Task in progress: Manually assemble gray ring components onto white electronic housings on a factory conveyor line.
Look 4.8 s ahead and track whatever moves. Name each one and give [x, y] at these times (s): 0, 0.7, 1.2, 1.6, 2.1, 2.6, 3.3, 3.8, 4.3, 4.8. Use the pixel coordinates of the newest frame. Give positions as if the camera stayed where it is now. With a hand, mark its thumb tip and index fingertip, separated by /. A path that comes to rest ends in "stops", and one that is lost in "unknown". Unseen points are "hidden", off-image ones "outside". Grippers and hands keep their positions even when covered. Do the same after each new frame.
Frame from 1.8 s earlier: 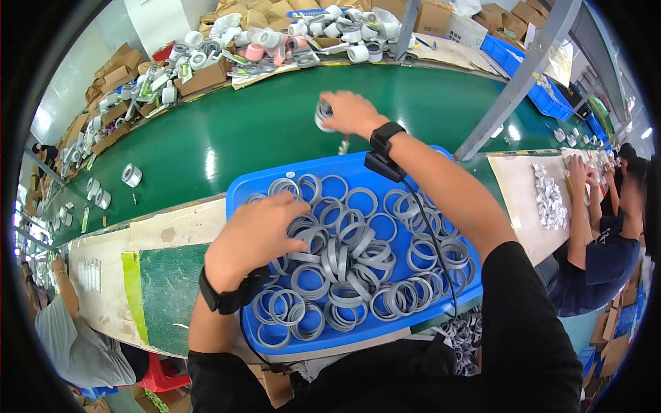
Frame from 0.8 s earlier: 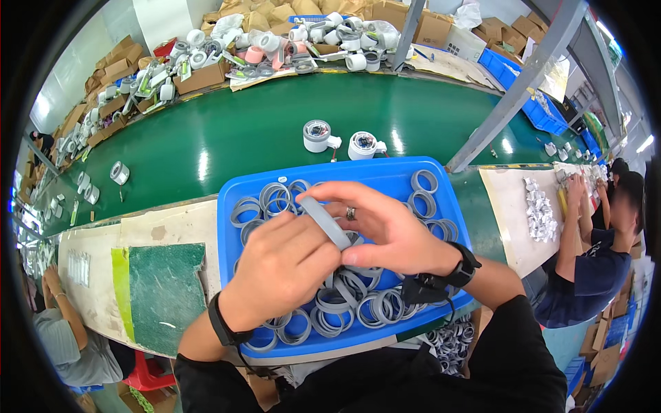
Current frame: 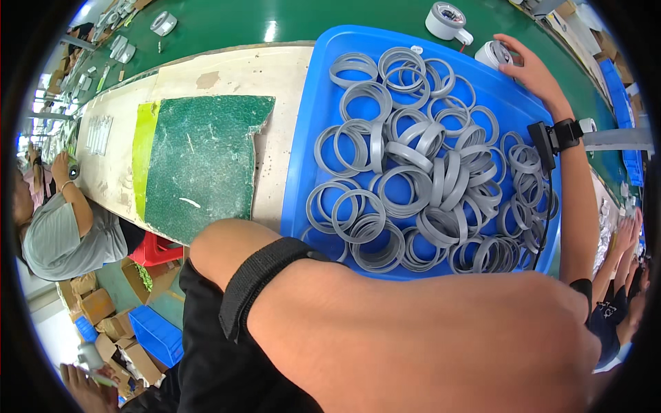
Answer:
white round electronic housing: [494, 56] [496, 46] [589, 218] [623, 261] [634, 268] hidden [641, 246] [618, 308] hidden [527, 66]
left hand: [484, 369]/[504, 354] [490, 382]/[513, 355] [514, 226]/[586, 145] [527, 298]/[577, 152] [525, 301]/[564, 147] [553, 309]/[566, 135] [499, 221]/[571, 166] [484, 256]/[547, 228] [477, 157]/[588, 73] [430, 181]/[476, 161]
right hand: [503, 69]/[494, 35] [498, 54]/[496, 22] [512, 265]/[590, 140] unknown

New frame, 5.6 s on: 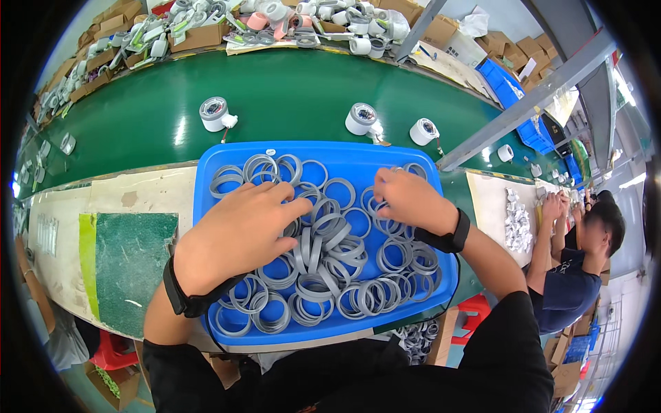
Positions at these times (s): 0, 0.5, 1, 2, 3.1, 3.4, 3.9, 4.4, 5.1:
white round electronic housing: [423, 131] [423, 131] [414, 131] [340, 244] [321, 225] [317, 224] [303, 218] [334, 272] [318, 260]
gray plastic ring: [383, 204] [384, 188] [397, 200] [457, 260] [418, 264] [419, 261] [339, 229] [362, 282] [336, 232]
left hand: [285, 243]/[302, 211] [282, 243]/[299, 209] [280, 241]/[296, 207] [356, 299]/[362, 195] [358, 284]/[330, 168] [358, 289]/[324, 166] [333, 236]/[338, 190] [343, 285]/[373, 236] [283, 187]/[346, 205]
right hand: [383, 215]/[377, 199] [392, 207]/[394, 195] [417, 135]/[410, 114] [439, 326]/[482, 214] [368, 316]/[448, 229] [373, 316]/[440, 227] [331, 263]/[352, 210] [363, 242]/[343, 195] [316, 294]/[335, 211]

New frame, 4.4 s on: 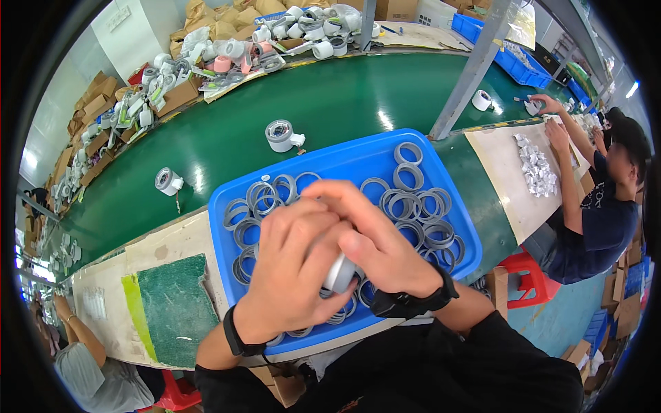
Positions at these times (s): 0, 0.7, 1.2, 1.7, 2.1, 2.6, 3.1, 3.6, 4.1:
white round electronic housing: [337, 271] [312, 266] [315, 270] [311, 244] [344, 295] [314, 296] [301, 296] [340, 84] [344, 115]
gray plastic ring: [349, 275] [314, 236] [314, 244] [318, 280] [352, 329] [353, 296] [338, 304] [350, 75] [346, 108]
left hand: [344, 280]/[347, 231] [263, 210]/[328, 208] [248, 212]/[325, 211] [350, 297]/[287, 241] [330, 283]/[321, 284] [336, 328]/[319, 240] [287, 305]/[306, 236] [247, 185]/[237, 150] [248, 230]/[242, 226]
right hand: [332, 239]/[309, 203] [312, 294]/[290, 220] [323, 293]/[297, 232] [375, 313]/[334, 174] [346, 327]/[319, 236] [336, 328]/[307, 242] [315, 334]/[298, 275] [337, 76]/[348, 55] [347, 112]/[349, 97]

